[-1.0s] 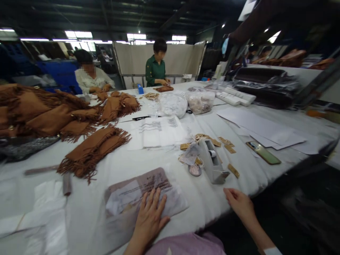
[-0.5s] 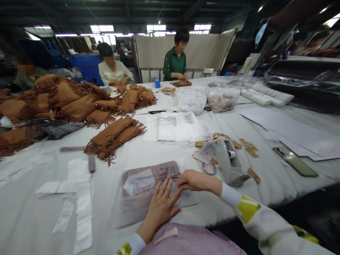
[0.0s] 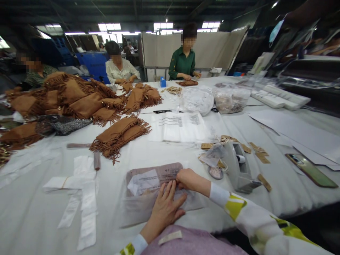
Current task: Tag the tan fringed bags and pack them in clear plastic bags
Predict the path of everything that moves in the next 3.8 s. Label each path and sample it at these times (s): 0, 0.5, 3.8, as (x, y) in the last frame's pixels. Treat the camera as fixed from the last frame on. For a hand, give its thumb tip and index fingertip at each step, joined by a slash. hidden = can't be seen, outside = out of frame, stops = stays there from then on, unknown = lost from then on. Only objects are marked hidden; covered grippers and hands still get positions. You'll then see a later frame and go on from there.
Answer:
right hand: (175, 172)/(176, 170) (176, 180)/(177, 186) (259, 205)/(257, 210)

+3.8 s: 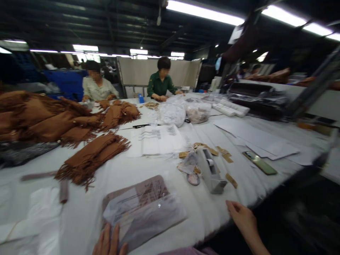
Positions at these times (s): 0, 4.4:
tan fringed bag: (91, 156) (86, 138)

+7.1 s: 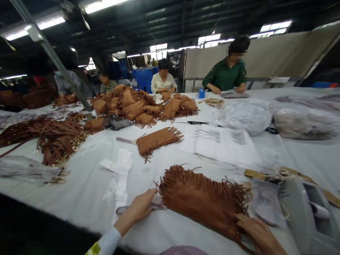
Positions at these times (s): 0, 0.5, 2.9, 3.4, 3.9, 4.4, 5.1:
tan fringed bag: (201, 204) (194, 195) (224, 203) (230, 204) stops
brown paper hang tag with string: hidden hidden (264, 180) (264, 180) (262, 177) (228, 184) (226, 169)
left hand: (152, 205)/(157, 193) (141, 211)/(145, 210) unknown
right hand: (252, 229)/(237, 224) (205, 217)/(200, 209) (220, 220)/(222, 205) (255, 192)/(252, 194) (271, 175)/(266, 177) (240, 175)/(238, 177) (274, 165)/(270, 163)

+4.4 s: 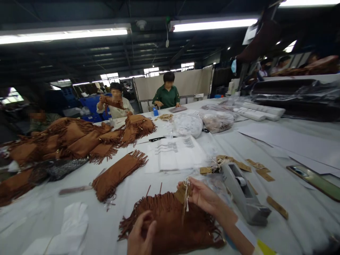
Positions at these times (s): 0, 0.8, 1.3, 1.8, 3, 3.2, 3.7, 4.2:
tan fringed bag: (170, 223) (170, 223) (170, 223) (170, 223) (165, 222) (166, 220) (165, 220) (163, 219)
brown paper hang tag with string: (183, 191) (177, 179) (176, 181) (187, 214) hidden hidden (170, 237) (168, 240)
left hand: (159, 215)/(155, 208) (177, 173)/(171, 177) (177, 178)/(171, 183) (188, 216)/(187, 222) outside (126, 250)/outside (130, 249)/(133, 252) (133, 250)/outside
right hand: (188, 178)/(188, 181) (206, 158)/(205, 158) (190, 178)/(184, 189) unknown

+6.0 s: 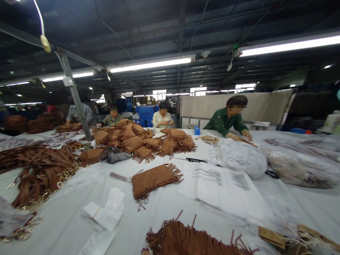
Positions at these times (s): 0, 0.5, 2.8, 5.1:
tan fringed bag: (198, 253) outside outside outside

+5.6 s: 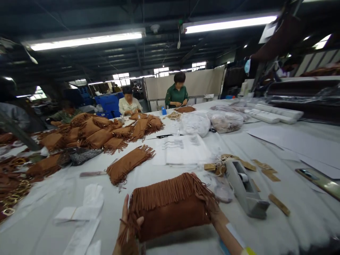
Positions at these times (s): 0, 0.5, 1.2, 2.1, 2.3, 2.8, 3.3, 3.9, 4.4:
left hand: (141, 214)/(128, 196) (156, 198)/(154, 186) (150, 198)/(153, 190) (155, 209)/(159, 199) (149, 218)/(156, 206) outside (148, 239)/(157, 235) outside/(168, 232) (170, 235)/(172, 235)

